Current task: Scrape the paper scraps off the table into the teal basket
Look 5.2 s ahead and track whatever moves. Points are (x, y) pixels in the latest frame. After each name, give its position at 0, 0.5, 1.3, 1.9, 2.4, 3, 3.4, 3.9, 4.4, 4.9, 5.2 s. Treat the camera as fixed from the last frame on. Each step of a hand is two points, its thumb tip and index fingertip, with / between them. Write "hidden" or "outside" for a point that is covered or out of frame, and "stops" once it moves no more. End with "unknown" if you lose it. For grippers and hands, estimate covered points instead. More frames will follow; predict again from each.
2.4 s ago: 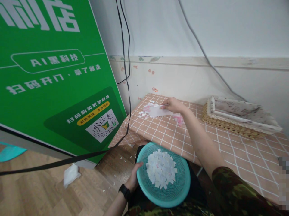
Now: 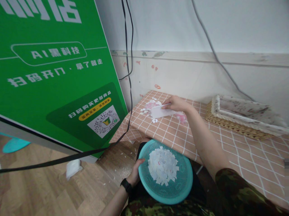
teal plastic basket: (165, 172) (165, 172) (156, 163) (155, 161) (156, 162) (164, 169) stops
white flat scraper: (161, 112) (163, 115) (165, 127) (167, 119) (168, 116) (171, 111) (171, 112) (172, 112) (173, 110) (172, 111) (176, 114)
left hand: (144, 159)/(148, 162) (144, 159)/(149, 161) (136, 153)/(141, 153) (135, 152)/(139, 152) (137, 153)/(141, 153) (144, 158)/(149, 159) stops
right hand: (163, 108)/(162, 108) (165, 110)/(163, 110) (170, 130)/(166, 128) (174, 120)/(171, 118) (176, 116)/(173, 115) (177, 111)/(175, 110) (176, 110)/(174, 110) (176, 109)/(174, 110) (179, 107)/(176, 108) (177, 108)/(175, 109) (179, 110)/(178, 112)

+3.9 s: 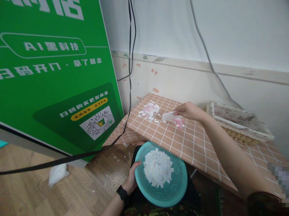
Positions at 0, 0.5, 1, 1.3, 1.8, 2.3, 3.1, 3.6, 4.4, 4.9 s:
white flat scraper: (171, 116) (171, 114) (171, 115) (174, 118) (174, 118) (171, 120) (154, 126) (173, 126) (166, 118) (166, 119)
right hand: (175, 113)/(173, 114) (178, 111)/(175, 112) (176, 113)/(174, 113) (178, 114)/(177, 116) (179, 115)/(177, 117) (177, 118)/(175, 120) (155, 136)/(152, 135) (175, 135)/(175, 135) (171, 118)/(169, 119) (170, 116)/(170, 118)

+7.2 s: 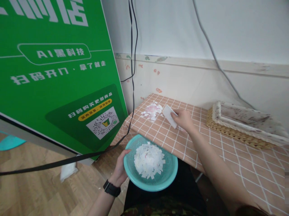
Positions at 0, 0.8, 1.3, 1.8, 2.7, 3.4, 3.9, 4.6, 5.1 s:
white flat scraper: (170, 116) (166, 120) (166, 126) (157, 140) (170, 119) (166, 116) (164, 117) (159, 116) (161, 117)
right hand: (173, 113)/(172, 116) (170, 120)/(171, 125) (171, 128)/(169, 130) (168, 143)/(161, 141) (175, 117)/(173, 118) (173, 116)/(170, 116) (170, 115)/(167, 115) (165, 114)/(163, 114) (166, 115)/(164, 115)

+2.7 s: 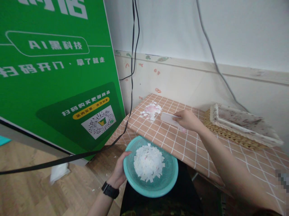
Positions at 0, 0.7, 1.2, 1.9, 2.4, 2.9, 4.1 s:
white flat scraper: (170, 119) (166, 116) (164, 117) (159, 116) (161, 118) (160, 117) (162, 125)
right hand: (175, 118)/(173, 119) (173, 116)/(170, 116) (170, 115)/(167, 115) (165, 115)/(163, 115) (167, 115)/(164, 116) (164, 115)/(164, 115) (166, 122)/(166, 124)

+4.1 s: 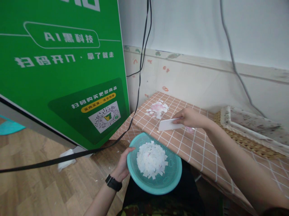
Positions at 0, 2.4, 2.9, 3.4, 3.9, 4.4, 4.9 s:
teal plastic basket: (154, 164) (153, 163) (153, 164) (157, 173) (162, 176) (160, 173) (161, 173)
white flat scraper: (170, 124) (154, 115) (142, 120) (147, 122) (178, 121) (205, 122) (175, 115)
left hand: (135, 149)/(138, 151) (133, 148)/(137, 150) (134, 149)/(137, 151) (139, 155)/(143, 156) (143, 157)/(146, 161) stops
right hand: (174, 122)/(174, 124) (159, 116)/(160, 119) (148, 128)/(144, 121) (145, 131)/(144, 128) (180, 131)/(178, 126) (210, 121)/(208, 117) (182, 113)/(178, 110)

